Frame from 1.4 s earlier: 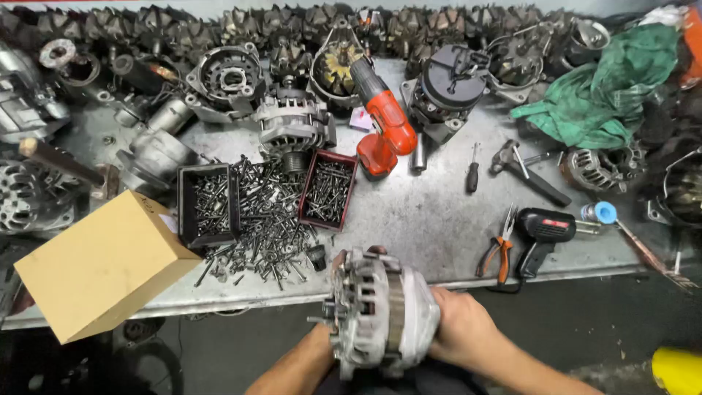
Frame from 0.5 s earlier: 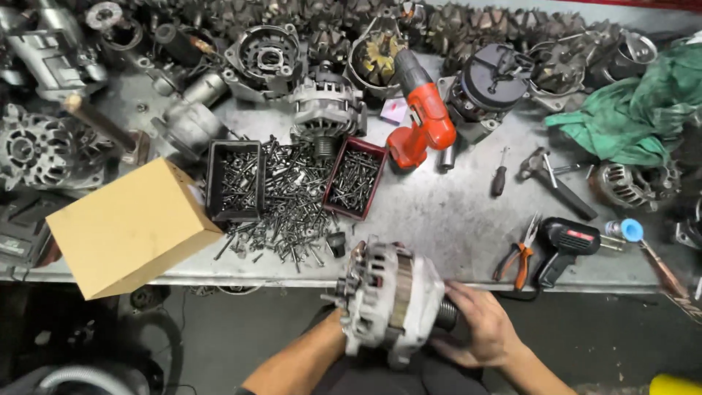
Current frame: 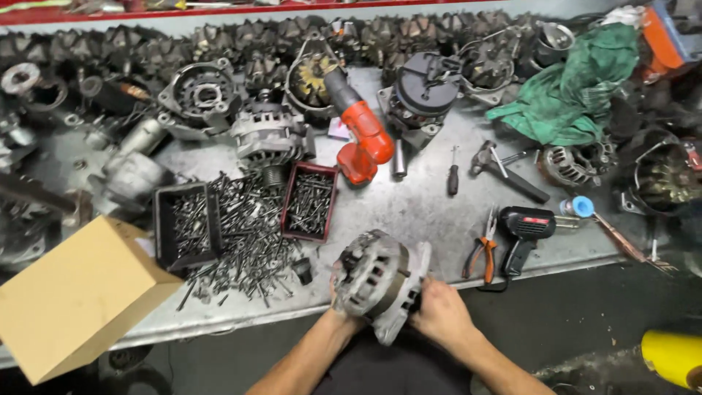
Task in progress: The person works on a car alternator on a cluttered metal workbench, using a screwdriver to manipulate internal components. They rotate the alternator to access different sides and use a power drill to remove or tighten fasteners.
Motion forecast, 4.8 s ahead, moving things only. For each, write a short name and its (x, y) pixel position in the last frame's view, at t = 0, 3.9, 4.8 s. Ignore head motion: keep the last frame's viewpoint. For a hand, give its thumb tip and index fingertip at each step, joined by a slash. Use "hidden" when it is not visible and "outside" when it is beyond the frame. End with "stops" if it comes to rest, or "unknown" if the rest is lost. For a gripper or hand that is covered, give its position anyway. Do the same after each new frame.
silver alternator with black pulley: (381, 285) (420, 240) (414, 240)
left hand: (351, 254)/(384, 259) outside unknown
right hand: (415, 312)/(415, 282) (433, 284)/(454, 261) (421, 280)/(435, 269)

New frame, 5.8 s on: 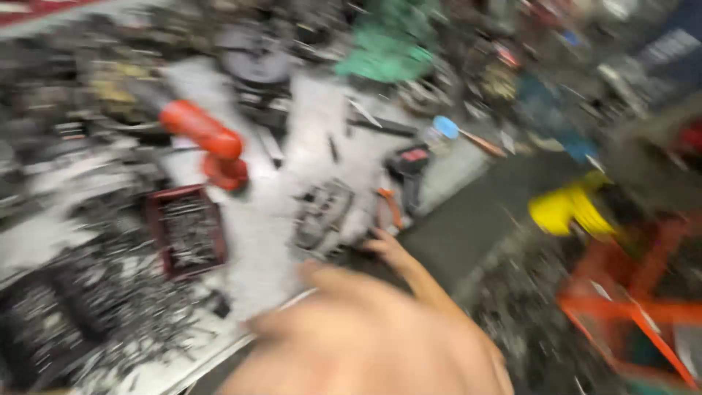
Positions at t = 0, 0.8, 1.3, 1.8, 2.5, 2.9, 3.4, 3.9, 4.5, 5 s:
silver alternator with black pulley: (327, 219) (325, 225) (321, 227) (320, 225) (325, 235) (325, 231) (330, 232) (333, 233) (318, 246) (326, 246)
left hand: (393, 313)/(379, 310) (367, 235)/(364, 214) (365, 235)/(362, 225) (357, 239)/(358, 223) (355, 273)/(356, 261) (352, 298)/(357, 286) (325, 307)/(330, 297) (366, 271)/(368, 269) (321, 273)/(322, 282) (312, 290)/(305, 294)
right hand: (364, 256)/(365, 245) (366, 237)/(353, 246) (354, 260)/(352, 255) (355, 255)/(356, 263) (359, 273)/(357, 258) (362, 255)/(350, 266) (349, 273)/(358, 268) (385, 266)/(379, 280) (307, 277)/(302, 248) (336, 244)/(341, 221)

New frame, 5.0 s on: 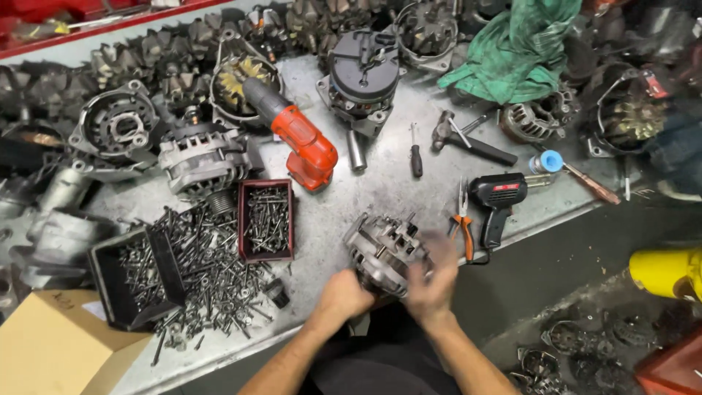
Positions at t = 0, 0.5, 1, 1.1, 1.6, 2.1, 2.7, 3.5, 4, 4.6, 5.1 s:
silver alternator with black pulley: (388, 255) (389, 256) (388, 254) (384, 253) (379, 254) (377, 254) (378, 247) (374, 245) (371, 241) (363, 219) (376, 210)
left hand: (363, 293)/(354, 293) (369, 295)/(358, 289) (369, 299)/(358, 288) (365, 298)/(355, 293) (367, 298)/(365, 294) (363, 308)/(347, 290) (364, 292)/(357, 286) (359, 284)/(355, 281) (354, 283)/(350, 282) (382, 260)/(373, 262) (402, 249)/(398, 254)
right hand: (402, 259)/(413, 236) (417, 222)/(418, 227) (423, 228)/(419, 229) (427, 223)/(423, 217) (380, 252)/(384, 225) (384, 249)/(384, 225) (381, 240)/(381, 219) (384, 242)/(384, 217) (381, 239)/(379, 221) (607, 183)/(619, 186) (612, 180)/(628, 203)

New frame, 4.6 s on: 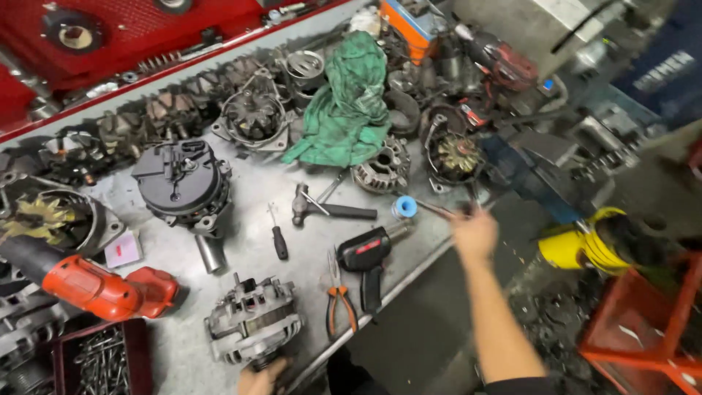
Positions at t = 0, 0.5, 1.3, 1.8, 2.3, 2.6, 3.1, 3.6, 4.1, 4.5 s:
silver alternator with black pulley: (254, 321) (252, 316) (248, 303) (249, 314) (237, 316) (233, 315) (224, 320) (218, 337) (244, 324) (243, 339)
long flathead screwdriver with dark handle: (473, 195) (473, 195) (424, 312) outside outside outside outside outside outside outside
left hand: (284, 362)/(279, 366) (290, 349)/(287, 356) (287, 323)/(282, 329) (284, 322)/(286, 332) (262, 315)/(279, 325) (252, 318)/(281, 330) (239, 328)/(275, 336) (230, 289)/(221, 283) (256, 277)/(250, 288) (269, 308)/(263, 311)
right hand: (454, 216)/(466, 215) (477, 199)/(498, 213) unknown

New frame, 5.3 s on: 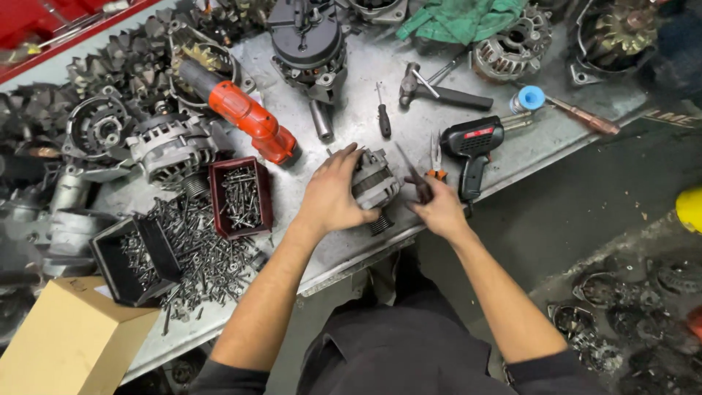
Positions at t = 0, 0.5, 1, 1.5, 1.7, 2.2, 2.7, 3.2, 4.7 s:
silver alternator with black pulley: (365, 187) (347, 189) (348, 195) (359, 209) (361, 211) (362, 204) (364, 200) stops
long flathead screwdriver with dark handle: (416, 178) (390, 191) (356, 209) (436, 201) (442, 232) (432, 248) (422, 225) (425, 238) (398, 246)
left hand: (378, 218)/(361, 152) (339, 224)/(332, 157) (338, 243)/(309, 198) (391, 232)/(377, 179) (384, 229)/(372, 184) (382, 200)/(379, 176) (384, 158)/(373, 172) (395, 159)/(378, 165) (389, 194)/(376, 171)
right hand: (406, 207)/(416, 193) (411, 185)/(405, 181) (385, 195)/(376, 184) (445, 229)/(447, 210) (451, 258)/(450, 242) (441, 271)/(441, 252) (431, 245)/(434, 225) (433, 265)/(436, 239) (413, 272)/(425, 268)

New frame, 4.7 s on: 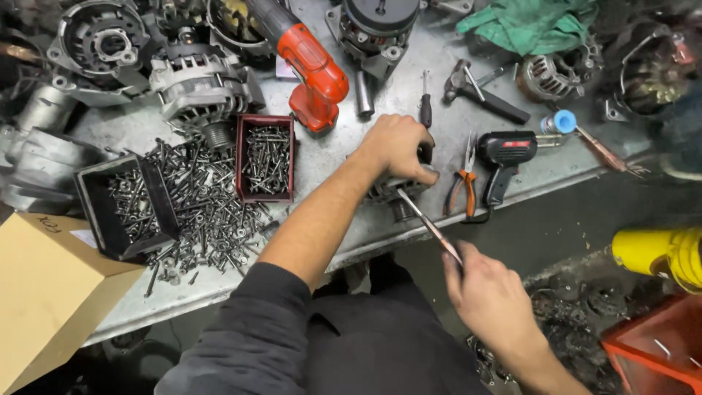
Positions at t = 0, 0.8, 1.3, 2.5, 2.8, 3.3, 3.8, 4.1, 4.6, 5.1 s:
long flathead screwdriver with dark handle: (435, 233) (422, 228) (448, 233) (442, 219) (448, 226) (421, 224) (398, 230) (395, 233) (445, 247) (438, 230)
left hand: (429, 180)/(417, 155) (430, 173)/(410, 154) (437, 155)/(411, 147) (429, 147)/(413, 146) (430, 143)/(418, 140) stops
right hand: (450, 261)/(460, 259) (426, 256)/(437, 227) (456, 261)/(464, 238) (450, 241)/(463, 242) (455, 256)/(464, 256) (423, 255)/(444, 224) (389, 249)/(388, 253) (383, 247)/(383, 252) (440, 269)/(437, 255) (439, 246)/(431, 241)

